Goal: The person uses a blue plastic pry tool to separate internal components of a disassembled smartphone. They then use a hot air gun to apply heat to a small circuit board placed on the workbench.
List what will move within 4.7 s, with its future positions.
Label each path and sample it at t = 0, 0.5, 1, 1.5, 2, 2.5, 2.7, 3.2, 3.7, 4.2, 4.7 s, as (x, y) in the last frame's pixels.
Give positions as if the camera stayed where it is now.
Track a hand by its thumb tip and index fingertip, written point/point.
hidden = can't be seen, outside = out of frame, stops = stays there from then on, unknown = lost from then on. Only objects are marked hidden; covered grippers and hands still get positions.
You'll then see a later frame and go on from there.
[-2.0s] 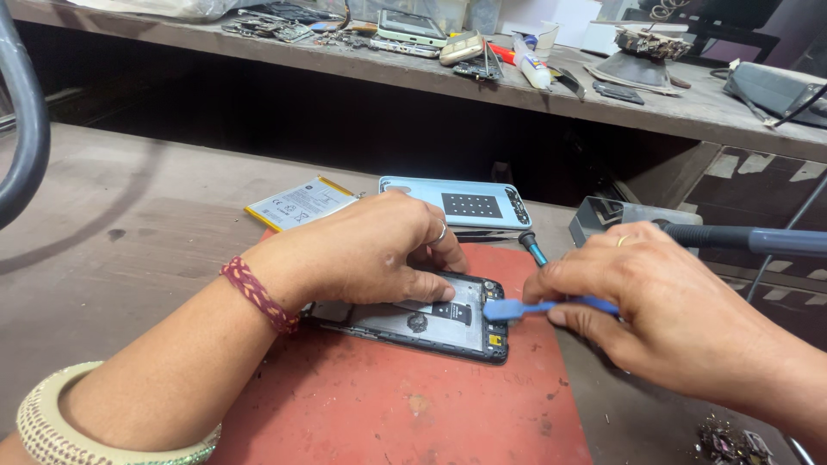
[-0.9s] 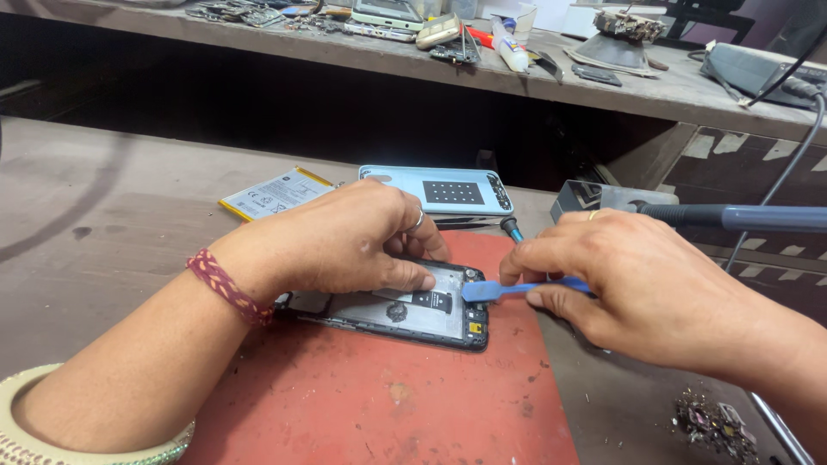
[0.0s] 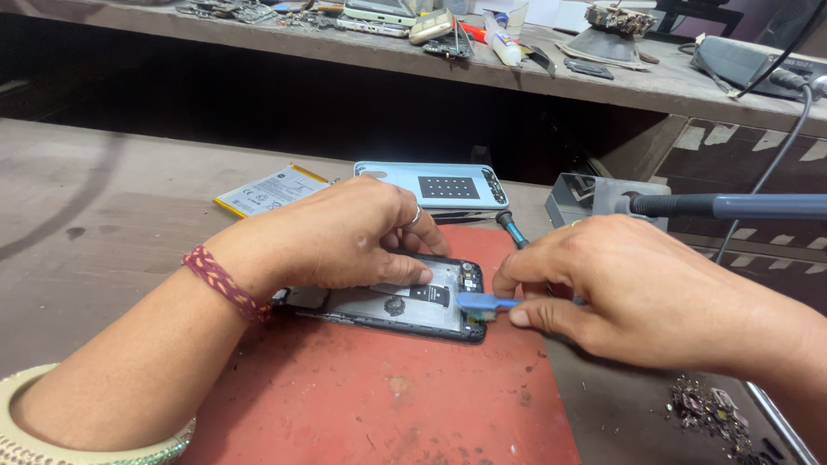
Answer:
blue plastic toothbrush: (486, 302) (488, 315) (486, 305) (496, 262) (497, 247) (492, 297) (469, 289) (455, 285) (459, 297) (472, 305) (444, 276)
opened black smartphone frame: (385, 304) (386, 303) (391, 303) (390, 304) (388, 306) (383, 330) (381, 329) (383, 331) (384, 332) (383, 331) (394, 331)
left hand: (429, 281)/(442, 249) (428, 281)/(449, 249) (427, 282)/(448, 251) (429, 285)/(443, 254) (425, 286)/(440, 257) (407, 281)/(415, 275) (408, 282)/(414, 276) (401, 287)/(405, 279) (395, 285)/(404, 277) (396, 286)/(408, 273) (376, 256)/(394, 250)
right hand: (515, 320)/(507, 292) (525, 327)/(513, 304) (512, 315)/(500, 294) (515, 285)/(512, 264) (505, 262)/(508, 240) (515, 315)/(521, 303) (496, 303)/(512, 299) (485, 298)/(495, 294) (492, 313)/(498, 299) (510, 319)/(520, 311) (466, 296)/(482, 283)

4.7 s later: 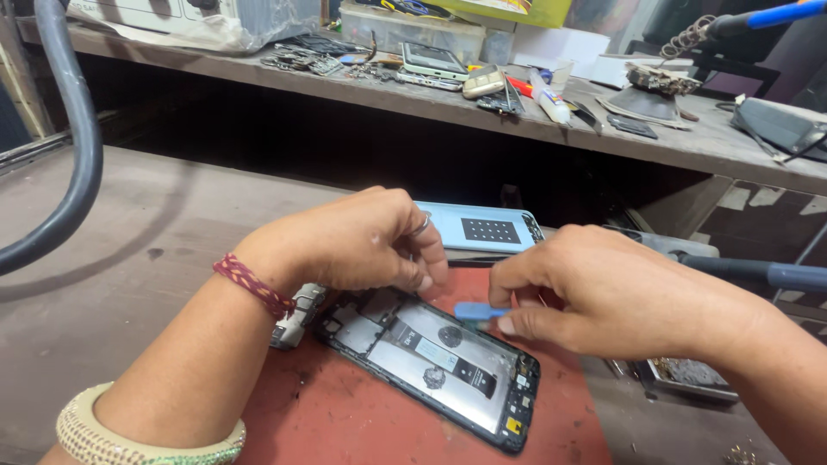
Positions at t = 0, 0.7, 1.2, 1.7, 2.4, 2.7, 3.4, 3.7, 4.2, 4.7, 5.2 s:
blue plastic toothbrush: (481, 311) (453, 294) (431, 285) (449, 287) (464, 307) (464, 309) (471, 275) (467, 285) (452, 290) (451, 264) (455, 274)
opened black smartphone frame: (429, 362) (430, 358) (427, 359) (438, 361) (456, 367) (457, 369) stops
left hand: (416, 289)/(432, 283) (393, 287)/(421, 278) (388, 293)/(404, 286) (394, 286)/(408, 282) (420, 290)/(427, 278) (420, 290)/(427, 278) (416, 288)/(424, 278) (412, 280)/(421, 266) (414, 282)/(409, 269) (423, 282)/(435, 261) (415, 290)/(435, 255)
right hand: (502, 333)/(517, 320) (472, 313)/(482, 298) (451, 306)/(452, 289) (463, 307)/(464, 286) (488, 327)/(499, 313) (490, 330)/(496, 316) (487, 300)/(496, 289) (477, 308)/(493, 300) (471, 310)/(479, 298) (468, 282)/(470, 267) (480, 292)/(471, 280)

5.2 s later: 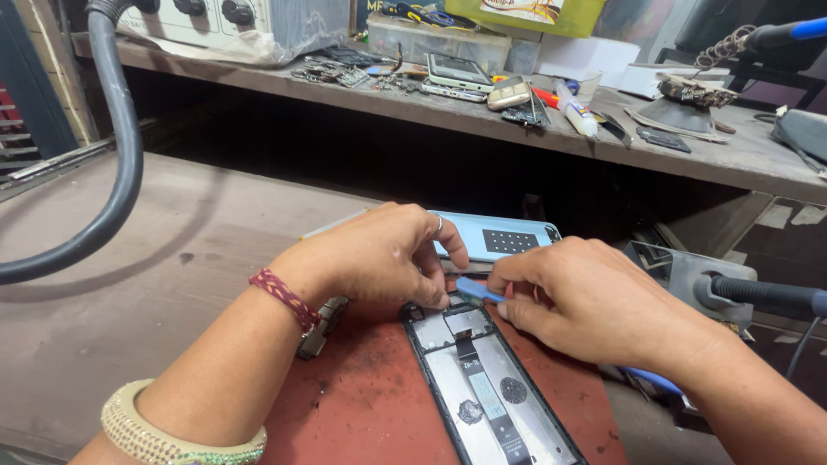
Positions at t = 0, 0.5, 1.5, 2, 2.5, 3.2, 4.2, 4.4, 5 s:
blue plastic toothbrush: (479, 291) (486, 297) (493, 275) (475, 286) (496, 273) (511, 267) (501, 310) stops
opened black smartphone frame: (485, 390) (482, 393) (489, 397) (485, 400) (481, 393) (440, 357) (432, 366) stops
left hand: (439, 305)/(460, 270) (436, 310)/(462, 267) (446, 306)/(462, 278) (440, 329)/(424, 306) (440, 327)/(411, 321) (427, 289)/(418, 278) (446, 291)/(436, 284) (455, 280)/(436, 284) (457, 326)/(435, 304)
right hand: (505, 310)/(496, 297) (510, 318)/(509, 305) (511, 295)/(515, 282) (487, 302)/(482, 288) (485, 302)/(495, 287) (534, 264)/(540, 275) (515, 313)/(512, 304) (519, 309)/(517, 306) (527, 310)/(518, 305)

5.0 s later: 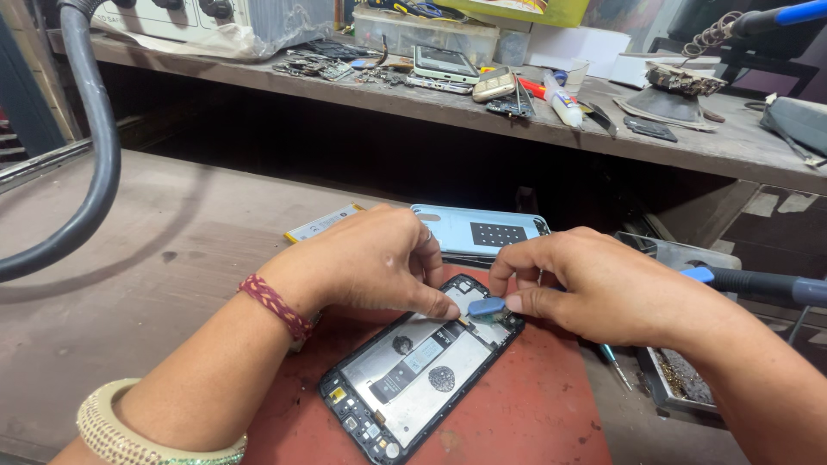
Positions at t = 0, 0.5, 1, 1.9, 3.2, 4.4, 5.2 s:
blue plastic toothbrush: (490, 306) (495, 314) (494, 306) (495, 326) (471, 292) (492, 288) (475, 285)
left hand: (446, 321)/(425, 299) (445, 321)/(424, 294) (449, 321)/(422, 296) (448, 322)/(421, 295) (442, 320)/(427, 293) (431, 296)/(434, 288) (432, 297)/(435, 287)
right hand: (518, 304)/(509, 299) (509, 314)/(497, 303) (504, 303)/(502, 300) (513, 322)/(499, 313) (487, 289)/(473, 275) (504, 286)/(495, 281) (494, 282)/(474, 268)

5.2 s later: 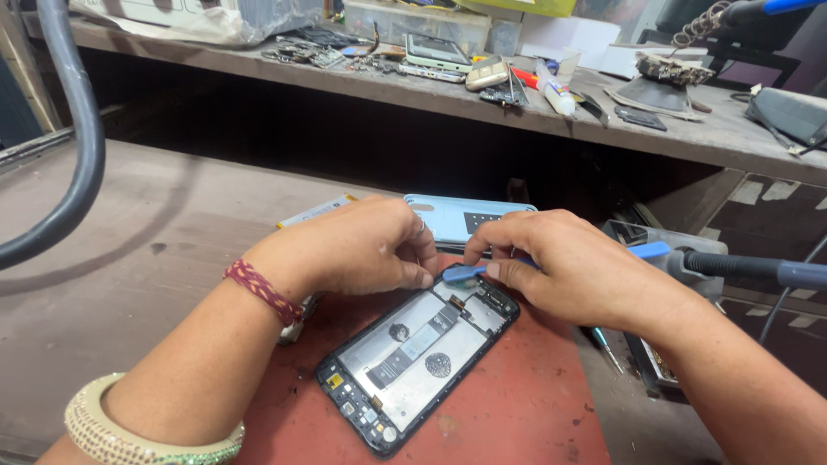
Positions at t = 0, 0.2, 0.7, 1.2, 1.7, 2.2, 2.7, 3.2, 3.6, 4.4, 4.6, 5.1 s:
blue plastic toothbrush: (467, 273) (470, 250) (459, 273) (469, 271) (471, 265) (471, 263) (470, 268) (484, 272) (490, 276) (484, 280) (483, 270) (494, 294)
left hand: (423, 285)/(427, 276) (427, 277)/(432, 270) (422, 283)/(425, 273) (421, 280)/(429, 271) (424, 279)/(434, 270) (424, 280)/(436, 271) (426, 280)/(434, 271) (434, 290)/(443, 267) (432, 287)/(459, 258) (434, 286)/(458, 261) (438, 286)/(460, 261) (442, 294)/(463, 260)
right hand: (486, 270)/(466, 255) (492, 256)/(472, 234) (481, 275)/(466, 257) (486, 273)/(475, 259) (486, 268)/(476, 249) (487, 266)/(474, 247) (484, 271)/(473, 253) (500, 269)/(492, 264) (512, 273)/(498, 274) (495, 276)/(490, 277) (511, 273)/(504, 271) (510, 296)/(492, 295)

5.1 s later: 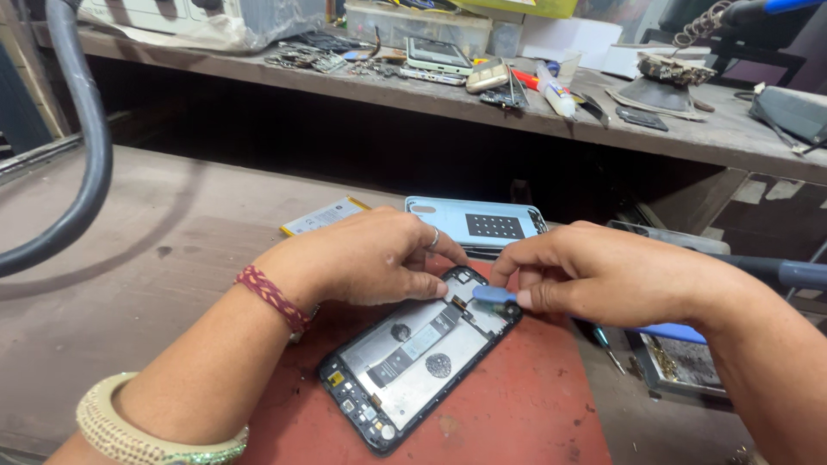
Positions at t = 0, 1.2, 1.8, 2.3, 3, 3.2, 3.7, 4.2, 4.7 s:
blue plastic toothbrush: (498, 296) (560, 354) (559, 361) stops
left hand: (445, 296)/(466, 262) (453, 262)/(434, 261) (435, 248)/(446, 254) (442, 273)/(451, 266) (437, 285)/(448, 259) (431, 281)/(437, 257) (421, 279)/(421, 262) (409, 256)/(419, 237) (389, 252)/(409, 236)
right hand: (513, 298)/(495, 297) (526, 287)/(517, 258) (518, 258)/(510, 254) (504, 308)/(508, 288) (492, 304)/(500, 287) (487, 288)/(488, 272) (476, 296)/(484, 275) (487, 275)/(479, 255) (496, 285)/(476, 265)

